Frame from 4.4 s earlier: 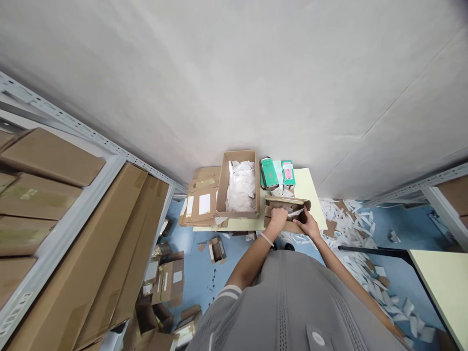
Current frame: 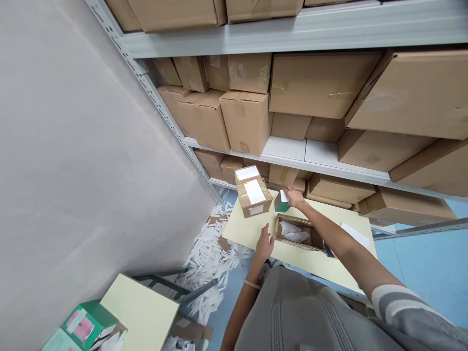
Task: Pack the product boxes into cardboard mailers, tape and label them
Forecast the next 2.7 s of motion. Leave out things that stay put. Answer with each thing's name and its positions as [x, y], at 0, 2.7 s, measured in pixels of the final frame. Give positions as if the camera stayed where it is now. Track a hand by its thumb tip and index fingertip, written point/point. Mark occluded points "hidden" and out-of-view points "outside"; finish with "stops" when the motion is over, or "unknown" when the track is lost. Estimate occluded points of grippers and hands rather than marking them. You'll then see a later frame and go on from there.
green product box with white top and pink picture: [282, 201] [300, 238]
left hand: [274, 237]/[270, 224] [283, 231]/[284, 225]
right hand: [290, 204]/[283, 194] [321, 242]/[320, 232]

